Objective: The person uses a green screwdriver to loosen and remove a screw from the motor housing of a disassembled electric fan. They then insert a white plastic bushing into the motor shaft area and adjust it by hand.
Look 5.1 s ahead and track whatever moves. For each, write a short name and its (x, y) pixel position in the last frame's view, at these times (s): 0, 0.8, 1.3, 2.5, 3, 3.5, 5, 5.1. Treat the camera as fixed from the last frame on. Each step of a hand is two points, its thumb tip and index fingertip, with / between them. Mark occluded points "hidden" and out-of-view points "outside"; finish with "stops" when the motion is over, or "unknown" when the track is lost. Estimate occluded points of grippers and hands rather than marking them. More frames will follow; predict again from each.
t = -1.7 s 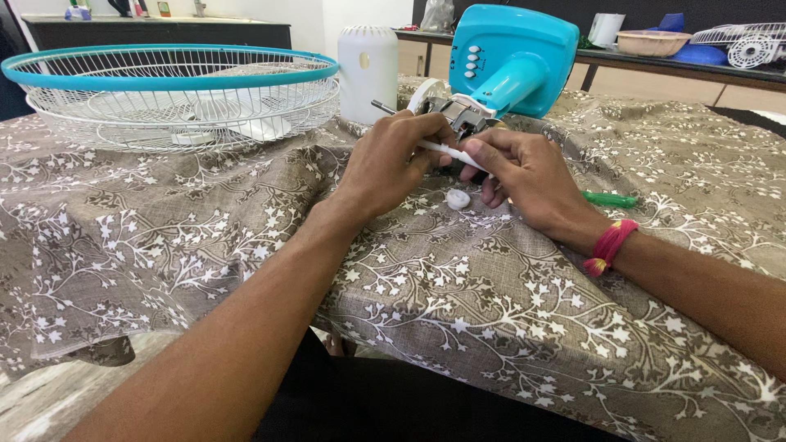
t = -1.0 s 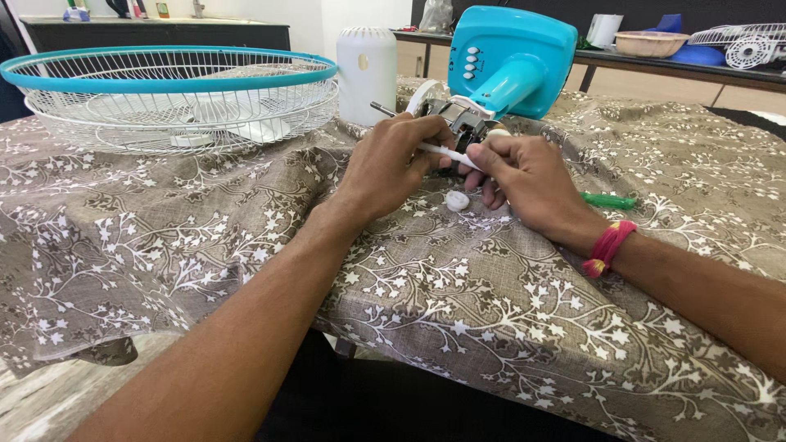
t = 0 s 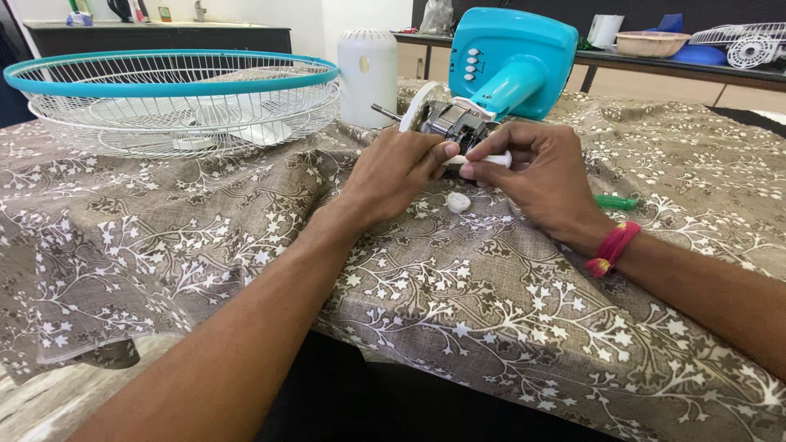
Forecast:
white plastic knob with flanged head: (491, 160) (486, 159) (487, 157) (560, 199) (594, 204) (600, 212) (536, 165) (513, 161)
white plastic gear shaft: (457, 160) (458, 158) (459, 157) hidden hidden (559, 205) (489, 153) (485, 153)
left hand: (455, 144)/(430, 176) (457, 151)/(435, 166) (456, 147)/(439, 166) (529, 203)/(510, 221) (578, 196)/(560, 188) (579, 212)/(551, 208) (502, 159)/(484, 160) (495, 153)/(479, 160)
right hand: (468, 168)/(470, 158) (475, 176)/(478, 149) (459, 178)/(470, 151) (546, 153)/(517, 189) (569, 178)/(551, 198) (612, 150)/(584, 168) (549, 142)/(542, 172) (519, 161)/(508, 176)

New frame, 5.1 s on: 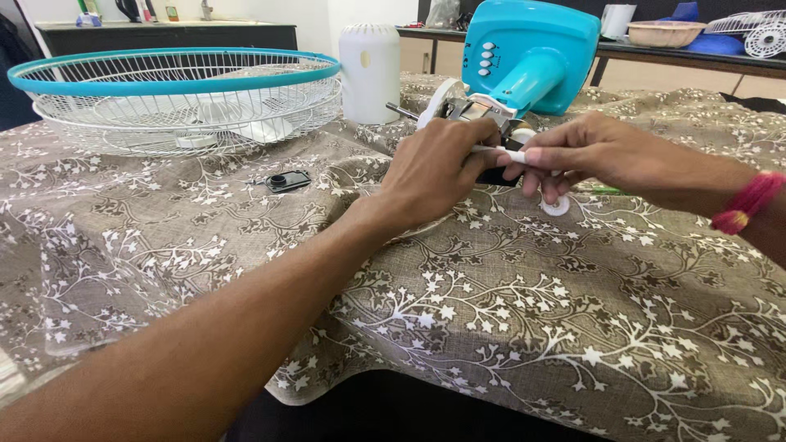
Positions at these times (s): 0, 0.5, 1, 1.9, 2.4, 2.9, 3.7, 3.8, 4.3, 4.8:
white plastic knob with flanged head: (521, 157) (528, 164) (526, 172) (525, 134) (556, 143) (565, 139) (581, 101) (569, 109) (558, 119) (520, 156)
white plastic gear shaft: (491, 150) (495, 158) (490, 174) (498, 125) (493, 149) (499, 149) (515, 136) (506, 144) (509, 147) (498, 156)
black gearbox cover: (287, 180) (287, 180) (287, 180) (296, 168) (415, 111) (456, 125) (470, 151) (470, 155) (483, 159) (487, 160)
left hand: (503, 149)/(486, 157) (494, 153)/(477, 166) (500, 152)/(463, 198) (292, 179)/(274, 178) (401, 99)/(415, 131) (466, 132)/(441, 111) (494, 176)/(469, 136) (500, 177)/(477, 138) (519, 176)/(490, 151) (506, 156)/(488, 148)
right hand: (527, 157)/(515, 173) (503, 167)/(498, 163) (503, 183)/(501, 154) (542, 132)/(530, 133) (532, 149)/(529, 138) (540, 145)/(537, 137) (559, 114)/(564, 103) (542, 126)/(550, 107) (537, 136)/(540, 117) (531, 141)/(520, 169)

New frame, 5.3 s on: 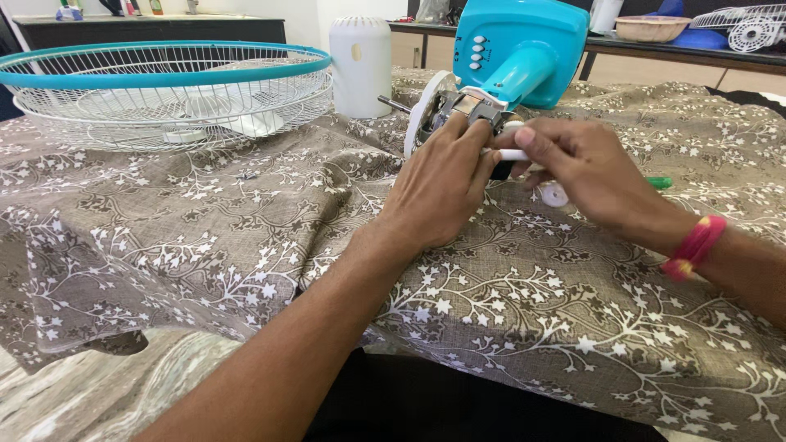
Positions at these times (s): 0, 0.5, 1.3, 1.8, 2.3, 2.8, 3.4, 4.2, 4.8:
left hand: (493, 150)/(479, 152) (491, 162)/(481, 160) (483, 162)/(491, 149) stops
right hand: (523, 142)/(503, 149) (510, 170)/(510, 161) (509, 162)/(514, 158) (515, 151)/(509, 176) (520, 157)/(515, 177) (513, 156)/(504, 171) (510, 170)/(510, 160) (507, 176)/(515, 138) (516, 146)/(510, 154)

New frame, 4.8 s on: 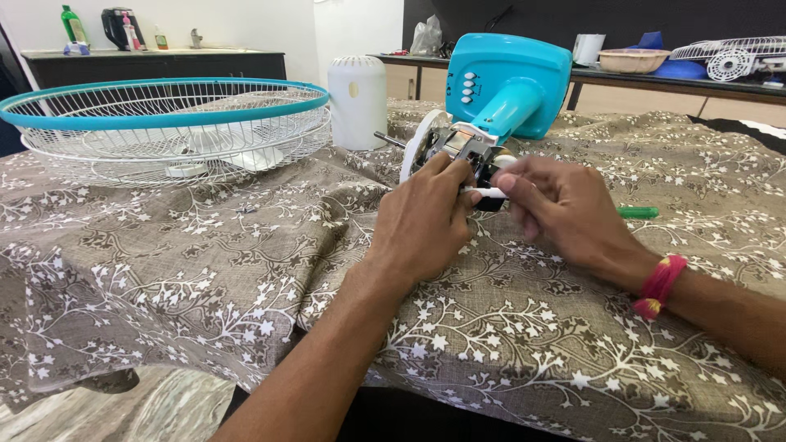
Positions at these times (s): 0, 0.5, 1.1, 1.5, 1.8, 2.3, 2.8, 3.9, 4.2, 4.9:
white plastic knob with flanged head: (496, 193) (508, 201) (501, 219) (497, 232) stops
white plastic gear shaft: (474, 190) (479, 187) (485, 181) (492, 178) (502, 169) (506, 191) (489, 189) (493, 155) (494, 158) (468, 171)
black gearbox cover: hidden hidden (459, 185) (464, 184) (460, 189) (460, 163) (476, 180) (507, 159) (509, 164) (453, 171)
left hand: (473, 193)/(465, 189) (472, 192)/(463, 188) (491, 196)/(470, 183) (499, 205)/(479, 187) (487, 204)/(472, 189) (458, 159)/(444, 163) (478, 180)/(463, 172) (486, 171)/(488, 159) (496, 179)/(491, 157) (460, 180)/(463, 165)
right hand: (504, 181)/(499, 187) (504, 186)/(503, 214) (479, 240)/(486, 176) (491, 209)/(494, 173) (535, 157)/(524, 157) (503, 189)/(508, 179) (503, 199)/(497, 190) (510, 180)/(546, 157) (509, 179)/(548, 163) (495, 217)/(512, 210)

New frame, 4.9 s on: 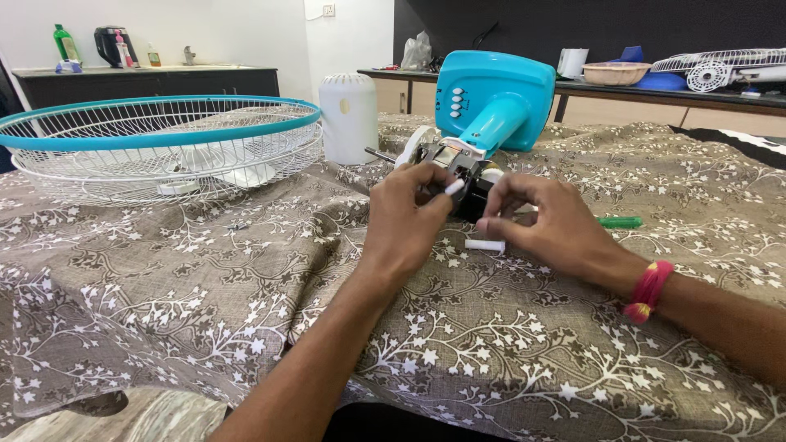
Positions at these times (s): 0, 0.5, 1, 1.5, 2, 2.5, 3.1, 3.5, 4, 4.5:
white plastic knob with flanged head: (485, 246) (476, 244) (478, 230) (506, 190) (508, 181) (498, 190) (495, 189) (492, 193) (501, 188) (501, 197)
white plastic gear shaft: (454, 187) (455, 203) (462, 193) (457, 202) (470, 211) (472, 210) (473, 212) (474, 213) (480, 213) (466, 211)
black gearbox cover: (440, 187) (438, 203) (445, 197) (441, 207) (474, 231) (475, 231) (479, 236) (478, 237) (484, 236) (450, 216)
left hand: (447, 195)/(450, 181) (450, 212)/(452, 202) (455, 202)/(459, 189) (457, 214)/(457, 201) (477, 223)/(471, 209) (481, 220)/(471, 215) (480, 219)/(474, 213) (474, 218)/(471, 211) (482, 215)/(481, 215) (471, 217)/(467, 204)
right hand: (483, 230)/(499, 222) (473, 253)/(482, 245) (483, 226)/(479, 226) (492, 201)/(494, 187) (501, 196)/(498, 172) (487, 211)/(492, 182) (486, 213)/(484, 175) (488, 208)/(477, 175) (488, 203)/(500, 169) (487, 212)/(487, 203)

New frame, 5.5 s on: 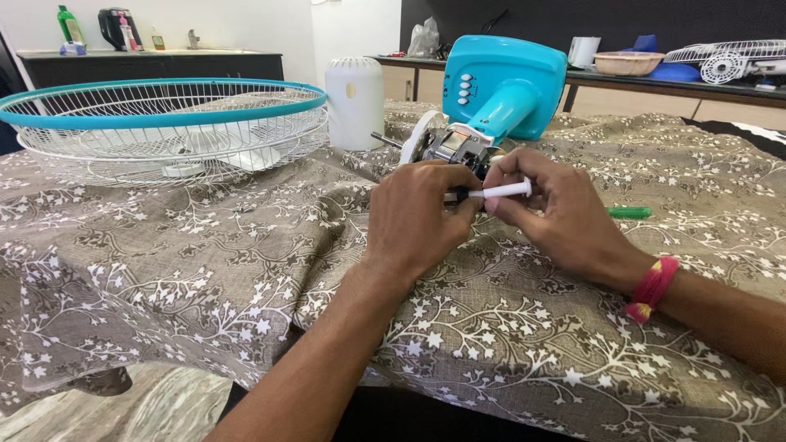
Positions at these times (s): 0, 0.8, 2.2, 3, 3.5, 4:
right hand: (487, 204)/(490, 193) (498, 198)/(498, 189) (492, 211)/(499, 195) (494, 202)/(494, 198) (500, 178)/(497, 211) (491, 217)/(495, 192)

